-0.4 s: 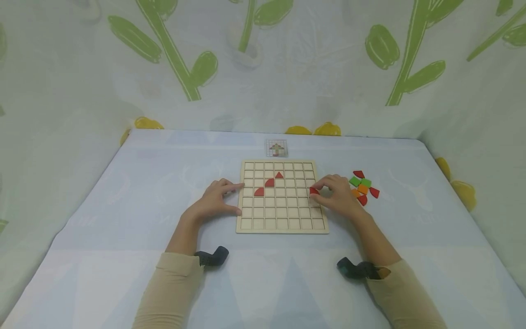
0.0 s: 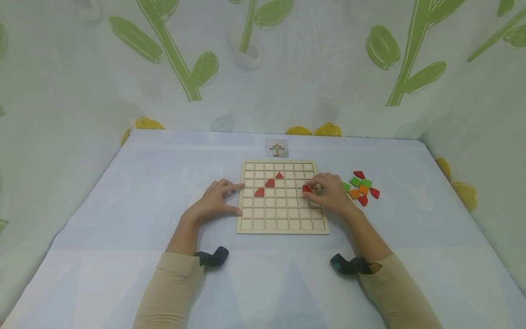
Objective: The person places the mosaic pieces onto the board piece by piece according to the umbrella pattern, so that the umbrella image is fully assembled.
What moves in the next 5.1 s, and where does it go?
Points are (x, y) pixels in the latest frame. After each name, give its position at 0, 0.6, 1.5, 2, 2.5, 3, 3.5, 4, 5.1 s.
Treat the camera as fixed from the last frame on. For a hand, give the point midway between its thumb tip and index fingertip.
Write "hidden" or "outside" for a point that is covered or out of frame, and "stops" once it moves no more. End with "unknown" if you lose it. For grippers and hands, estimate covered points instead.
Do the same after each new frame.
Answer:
red quarter-circle mosaic piece: (307, 187) (297, 184) (290, 182) stops
right hand: (303, 191) (294, 186) (286, 183) (288, 183) (301, 180) (312, 184) (326, 190) (339, 195) (363, 200)

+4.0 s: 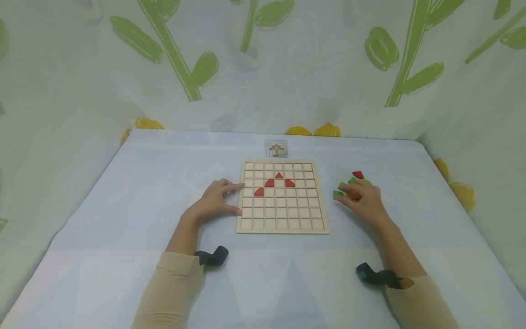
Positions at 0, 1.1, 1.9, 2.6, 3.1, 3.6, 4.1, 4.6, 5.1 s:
red quarter-circle mosaic piece: (362, 200) (362, 200) (360, 202) (352, 201) (346, 198) (337, 196) (331, 194) (324, 193) (315, 191)
right hand: (339, 195) (363, 200) (358, 204) (349, 202) (343, 201) (335, 198) (328, 196) (321, 195) (311, 193)

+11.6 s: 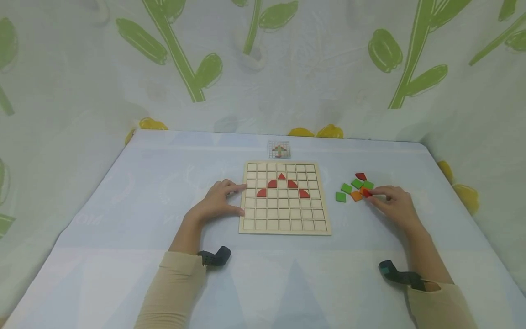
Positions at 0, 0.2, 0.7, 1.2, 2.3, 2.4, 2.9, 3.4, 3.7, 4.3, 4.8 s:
red quarter-circle mosaic piece: (367, 194) (364, 194) (353, 194) (341, 192) (317, 192) (315, 192) (305, 195) (294, 201) (288, 207) (278, 219) (273, 224)
right hand: (369, 196) (366, 195) (354, 195) (342, 196) (318, 196) (315, 196) (305, 199) (294, 206) (289, 211) (277, 223) (272, 228)

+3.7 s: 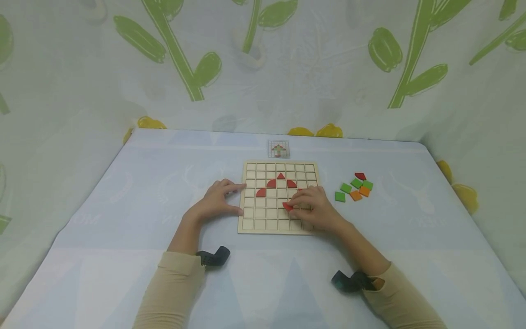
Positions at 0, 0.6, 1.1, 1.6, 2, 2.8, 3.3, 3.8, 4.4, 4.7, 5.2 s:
red quarter-circle mosaic piece: (288, 207) (277, 219) (272, 224) stops
right hand: (288, 211) (276, 223) (272, 228) (272, 228) (274, 226) (285, 211) (297, 202) (312, 192) (333, 183) (343, 179) (358, 172)

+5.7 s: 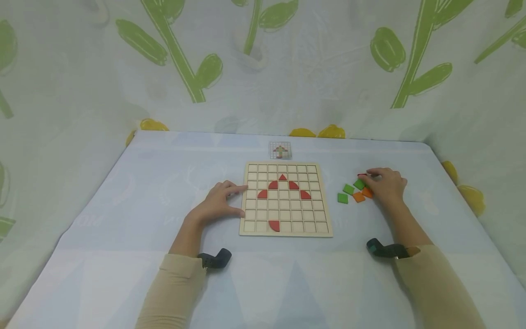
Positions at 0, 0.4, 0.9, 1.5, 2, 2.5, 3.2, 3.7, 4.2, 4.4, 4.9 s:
red trapezoid mosaic piece: (363, 175) (364, 174) (362, 171) (357, 170) (351, 171) (341, 173) (330, 180) (321, 185) (313, 192) (310, 194) (300, 204)
right hand: (365, 174) (361, 173) (358, 172) (355, 171) (348, 171) (338, 174) (327, 182) (317, 187) (308, 195) (304, 198) (294, 208)

